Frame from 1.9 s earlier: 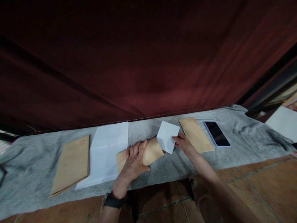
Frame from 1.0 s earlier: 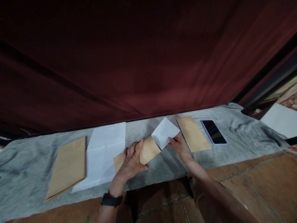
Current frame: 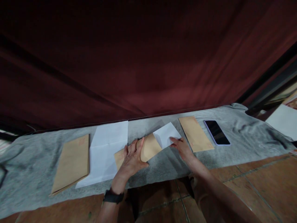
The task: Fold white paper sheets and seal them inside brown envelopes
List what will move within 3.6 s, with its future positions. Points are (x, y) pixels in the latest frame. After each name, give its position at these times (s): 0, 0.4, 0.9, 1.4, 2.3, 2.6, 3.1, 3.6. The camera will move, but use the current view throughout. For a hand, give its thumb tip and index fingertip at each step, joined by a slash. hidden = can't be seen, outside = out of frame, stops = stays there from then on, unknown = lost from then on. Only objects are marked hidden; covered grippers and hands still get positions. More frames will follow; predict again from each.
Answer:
folded white paper: (167, 135) (167, 139) (167, 142) (168, 143) (168, 146) stops
brown envelope: (140, 152) (141, 154) (143, 154) (146, 156) stops
left hand: (146, 164)/(143, 140) (147, 168)/(145, 142) (151, 168)/(148, 142) (158, 169)/(153, 143) (167, 168)/(161, 145) (167, 164)/(162, 146) (163, 158)/(158, 144) (129, 151)/(124, 146)
right hand: (170, 138)/(170, 139) (173, 138)/(173, 138) (175, 143)/(175, 143) (175, 144)/(174, 146) (170, 148)/(171, 151) stops

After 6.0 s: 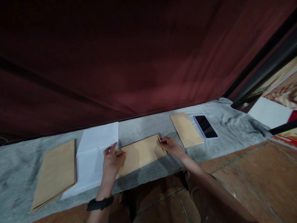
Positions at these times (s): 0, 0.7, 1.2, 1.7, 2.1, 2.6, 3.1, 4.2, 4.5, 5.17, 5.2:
brown envelope: (141, 154) (141, 148) (144, 142) (148, 139) (145, 142) stops
left hand: (123, 152)/(117, 143) (152, 150)/(151, 140) (157, 156)/(158, 147) (147, 150)/(135, 145) (147, 154)/(141, 147) (142, 157)/(142, 146) (149, 160)/(150, 156) (157, 168)/(159, 158) (157, 170)/(156, 158) stops
right hand: (160, 144)/(160, 144) (160, 146)/(162, 146) (161, 148)/(161, 147) (162, 150)/(163, 149) (162, 150)/(162, 151) (168, 158)/(160, 155) (163, 154)/(161, 156) (160, 155)/(157, 156) (156, 166)/(150, 158) (158, 167)/(153, 158) (158, 167)/(153, 158)

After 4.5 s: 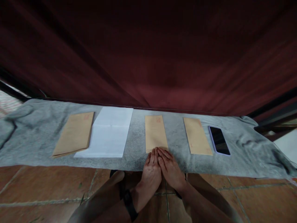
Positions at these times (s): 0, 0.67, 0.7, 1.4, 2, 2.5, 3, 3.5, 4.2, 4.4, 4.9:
left hand: (158, 163)/(160, 152) (158, 164)/(158, 152) (158, 164)/(158, 152) (159, 164)/(158, 152) (157, 167)/(159, 153) (157, 168)/(156, 153) (161, 167)/(162, 152) (158, 166)/(159, 151) (160, 169)/(155, 152) (160, 168)/(153, 152) (156, 163)/(151, 151)
right hand: (160, 159)/(155, 150) (160, 160)/(157, 150) (161, 160)/(157, 150) (165, 159)/(163, 149) (153, 166)/(152, 152) (160, 164)/(161, 152) (164, 161)/(163, 151) (157, 163)/(156, 150) (162, 163)/(163, 149) (163, 162)/(165, 149) (163, 161)/(165, 147)

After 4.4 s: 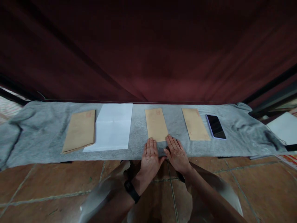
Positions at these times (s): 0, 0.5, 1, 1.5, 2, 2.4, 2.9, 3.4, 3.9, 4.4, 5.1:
left hand: (162, 155)/(155, 141) (159, 151)/(153, 141) (153, 150)/(153, 141) (151, 141)/(149, 133) (151, 139)/(147, 132) (152, 140)/(154, 134) (159, 152)/(165, 140) (166, 152)/(167, 140) (170, 154)/(164, 141) (172, 154)/(164, 140) (168, 153)/(163, 140)
right hand: (165, 150)/(166, 138) (165, 148)/(166, 136) (160, 150)/(159, 139) (161, 149)/(160, 139) (161, 149)/(160, 139) (162, 148)/(159, 139) (166, 143)/(162, 136) (159, 141)/(157, 134) (157, 133)/(156, 127) (155, 119)/(154, 116) (168, 138)/(166, 130)

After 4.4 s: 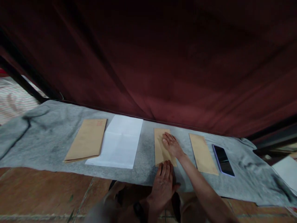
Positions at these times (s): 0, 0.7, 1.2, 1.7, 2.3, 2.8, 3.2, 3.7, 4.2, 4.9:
brown envelope: (164, 146) (165, 146) (165, 146) (166, 146) (165, 146) (166, 146) (166, 146) (166, 146) (166, 145) (182, 142)
left hand: (179, 185)/(172, 166) (175, 182)/(172, 165) (169, 178)/(164, 162) (176, 181)/(174, 165) (179, 183)/(174, 166) (176, 181)/(171, 166) (167, 174)/(166, 165) (160, 166)/(161, 155) (164, 161)/(158, 151) (171, 159)/(168, 155)
right hand: (165, 140)/(163, 136) (175, 164)/(174, 153) (178, 164)/(176, 153) (179, 162)/(176, 153) (177, 163)/(176, 153) (178, 163)/(176, 153) (178, 163)/(176, 153) (178, 163)/(177, 153) (180, 164)/(177, 153) (181, 159)/(177, 158)

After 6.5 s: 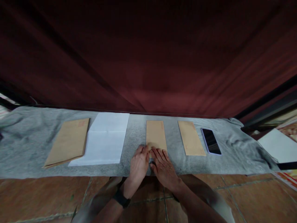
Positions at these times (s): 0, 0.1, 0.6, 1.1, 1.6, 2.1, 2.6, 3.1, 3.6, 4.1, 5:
brown envelope: (156, 138) (156, 138) (156, 138) (156, 138) (156, 138) (155, 137) (156, 135) (169, 133) (191, 136) (193, 138) (192, 138)
left hand: (148, 153)/(150, 147) (155, 157)/(156, 149) (163, 170)/(157, 152) (162, 170)/(152, 152) (151, 161)/(150, 149) (148, 151)/(145, 143) (150, 151)/(146, 142) (159, 150)/(155, 143) (161, 152)/(159, 150) (162, 153)/(160, 152) (162, 154)/(160, 153)
right hand: (154, 164)/(150, 152) (155, 165)/(151, 153) (159, 164)/(157, 151) (160, 162)/(164, 148) (165, 155)/(165, 147) (164, 150)/(165, 144) (168, 148)/(169, 145) (172, 147)/(172, 150) (195, 148)/(197, 151) (198, 151)/(198, 153) (196, 150)/(197, 154)

